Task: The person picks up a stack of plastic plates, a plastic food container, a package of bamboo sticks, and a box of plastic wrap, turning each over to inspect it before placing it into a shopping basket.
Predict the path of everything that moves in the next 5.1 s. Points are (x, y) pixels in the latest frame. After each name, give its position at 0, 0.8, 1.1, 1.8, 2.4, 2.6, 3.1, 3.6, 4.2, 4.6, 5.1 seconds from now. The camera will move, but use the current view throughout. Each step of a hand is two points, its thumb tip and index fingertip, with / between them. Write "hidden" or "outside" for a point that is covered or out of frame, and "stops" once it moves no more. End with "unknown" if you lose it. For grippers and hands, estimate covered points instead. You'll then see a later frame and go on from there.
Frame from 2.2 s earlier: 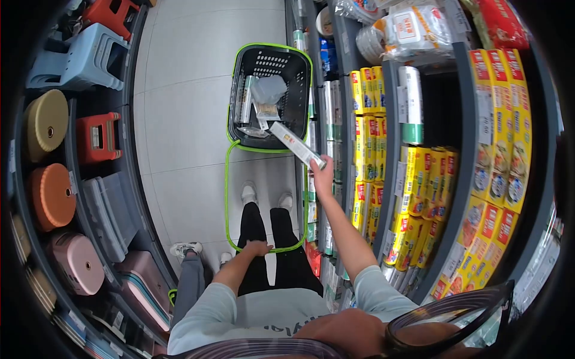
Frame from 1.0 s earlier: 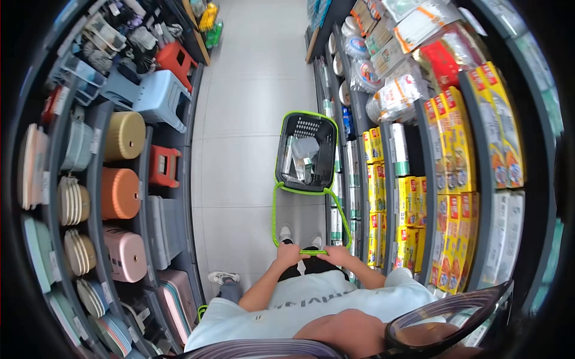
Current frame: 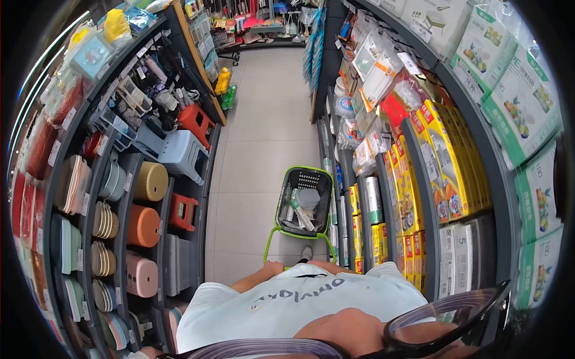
black shopping basket with green handle: (305, 201) (317, 183) (314, 180) (305, 160) (295, 142) (293, 137) (296, 135) (300, 128) (308, 119) (310, 116) (307, 111)
left hand: (285, 274)/(280, 272) (301, 254)/(297, 252) (301, 255)/(296, 254) (289, 228)/(285, 227) (279, 198)/(274, 197) (280, 195)/(275, 194) (281, 196)/(276, 197) (286, 188)/(279, 189) (299, 174)/(290, 175) (303, 172)/(294, 173) (291, 162)/(287, 164)
right hand: (301, 265)/(299, 262) (330, 253)/(323, 248) (326, 254)/(321, 251) (310, 226)/(312, 225) (294, 201)/(301, 201) (290, 194)/(301, 195) (296, 199)/(304, 200) (305, 194)/(307, 194) (318, 174)/(319, 175) (322, 171)/(323, 172) (316, 161)/(317, 162)

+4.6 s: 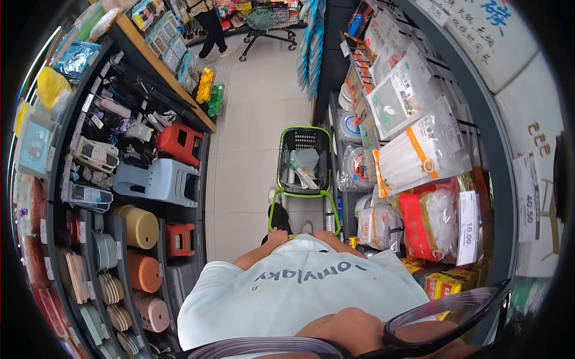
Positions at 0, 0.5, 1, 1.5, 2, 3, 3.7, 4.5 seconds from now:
black shopping basket with green handle: (304, 162) (300, 151) (287, 130) (281, 115) (289, 111) (302, 104) (302, 103) (279, 84)
orange package of bamboo sticks: hidden hidden (355, 99) (355, 99) (355, 99) (361, 103) (349, 101) (308, 84)
left hand: (294, 240)/(285, 236) (280, 228)/(276, 227) (270, 204)/(264, 202) (267, 184)/(259, 183) (267, 176)/(259, 175) (279, 156)/(276, 156) (281, 158)/(277, 157) (296, 98)/(301, 101)
right hand: (315, 242)/(317, 240) (309, 230)/(310, 227) (295, 209)/(296, 207) (281, 187)/(291, 187) (289, 179)/(290, 179) (354, 111)/(366, 112) (356, 98)/(359, 103) (314, 79)/(309, 82)

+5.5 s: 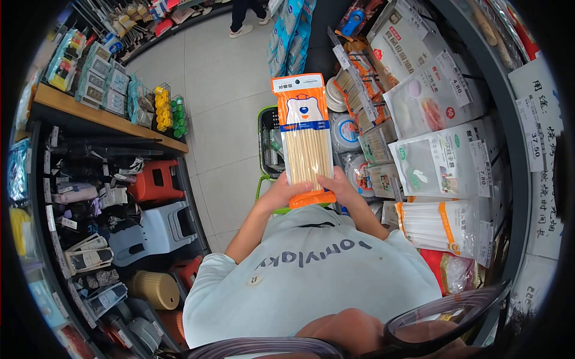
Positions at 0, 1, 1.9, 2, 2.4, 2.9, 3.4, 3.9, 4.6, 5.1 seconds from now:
black shopping basket with green handle: (277, 144) (277, 144) (277, 144) (277, 144) (277, 144) (277, 144) (277, 144) (283, 132) (282, 132) (279, 147)
orange package of bamboo sticks: (305, 140) (290, 129) (305, 128) (306, 128) (310, 130) (310, 132) (306, 134) (307, 176) (288, 170) (288, 170)
left hand: (310, 184)/(315, 167) (303, 168)/(307, 150) (311, 179)/(312, 160) (311, 178)/(312, 160) (310, 179)/(314, 162) (311, 178)/(314, 159) (288, 155)/(309, 152) (293, 198)/(288, 191) (284, 212)/(280, 216) (276, 225)/(270, 227)
right hand: (317, 177)/(309, 173) (312, 182)/(322, 152) (312, 180)/(305, 171) (312, 181)/(305, 174) (313, 184)/(305, 177) (320, 181)/(306, 167) (328, 164)/(306, 168) (305, 171)/(302, 174) (297, 166)/(298, 169) (297, 219)/(305, 220)

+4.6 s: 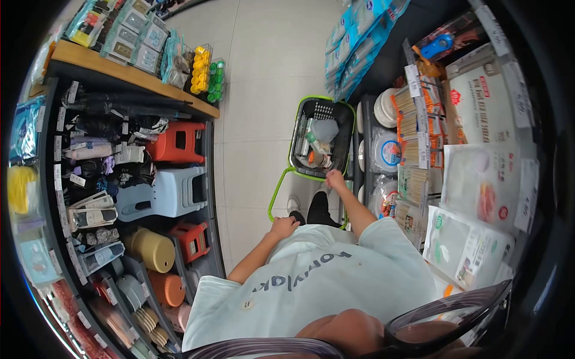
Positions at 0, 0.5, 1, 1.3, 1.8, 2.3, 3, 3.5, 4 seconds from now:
black shopping basket with green handle: (322, 137) (313, 157) (308, 179) (317, 195) (324, 217) (322, 238) (289, 268) (288, 282) (305, 291)
left hand: (299, 223)/(294, 224) (287, 232)/(281, 230) (290, 245)/(285, 238) (299, 253)/(293, 247) (298, 274)/(292, 269) (296, 285)/(292, 280) (267, 305)/(265, 299) (270, 309)/(270, 302) (289, 316)/(287, 312)
right hand: (327, 174)/(327, 177) (311, 232)/(318, 233) (315, 249)/(317, 244) (324, 259)/(326, 253) (317, 276)/(323, 273) (320, 286)/(324, 283) (288, 307)/(295, 305) (289, 315)/(294, 312) (312, 324)/(315, 321)

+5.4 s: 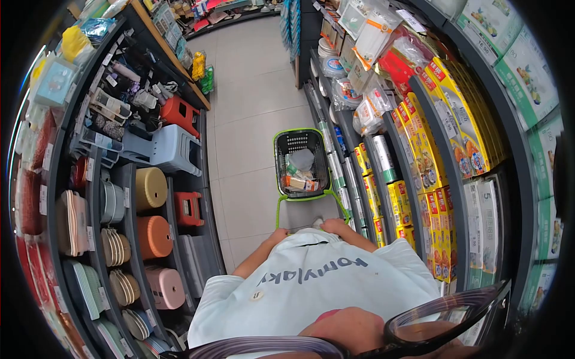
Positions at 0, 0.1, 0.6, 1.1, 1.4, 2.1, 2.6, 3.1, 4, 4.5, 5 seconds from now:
black shopping basket with green handle: (302, 163) (300, 166) (289, 179) (290, 190) (300, 198) (329, 221) (330, 237) (319, 266) (332, 296) (345, 308) (341, 296)
left hand: (293, 237)/(289, 237) (291, 239)/(286, 239) (282, 257)/(277, 256) (288, 264)/(287, 261) (299, 269)/(297, 268) (328, 293)/(324, 290) (319, 301)/(317, 298) (312, 318)/(307, 317) (315, 332)/(312, 330) (334, 345)/(332, 342) (332, 339)/(332, 336)
right hand: (322, 226)/(327, 227) (318, 228)/(324, 230) (307, 250)/(313, 251) (312, 257)/(318, 258) (323, 260)/(328, 262) (354, 278)/(358, 277) (351, 288)/(355, 285) (337, 313)/(342, 311) (345, 332)/(348, 329) (354, 340)/(359, 334) (348, 337)/(355, 330)

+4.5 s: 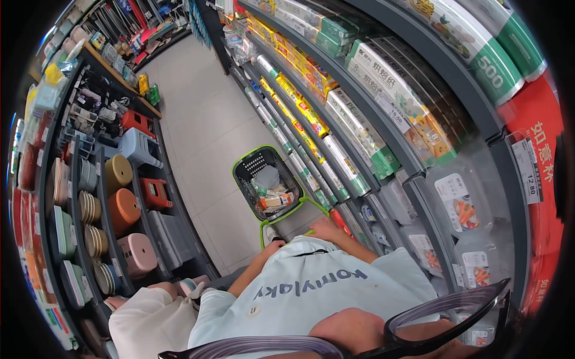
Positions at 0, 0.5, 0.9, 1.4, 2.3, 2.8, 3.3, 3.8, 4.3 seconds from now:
black shopping basket with green handle: (267, 183) (258, 171) (239, 152) (252, 140) (233, 87) stops
white and green plastic wrap box: (361, 133) (361, 133) (361, 133) (361, 133) (361, 133) (359, 136) (362, 150) (313, 133) (304, 134)
left hand: (287, 249)/(287, 250) (280, 240)/(282, 240) (261, 228)/(264, 227) (276, 184)/(276, 176) (337, 109)/(329, 95) (334, 113)/(332, 103) (321, 122)/(323, 111) (255, 99)/(252, 93) (232, 100)/(236, 96)
right hand: (307, 236)/(314, 229) (299, 233)/(308, 227) (274, 218)/(286, 215) (286, 195)/(291, 191) (374, 181)/(396, 177) (373, 175)/(396, 174) (383, 185)/(398, 188) (360, 164)/(380, 151) (356, 161)/(372, 149)

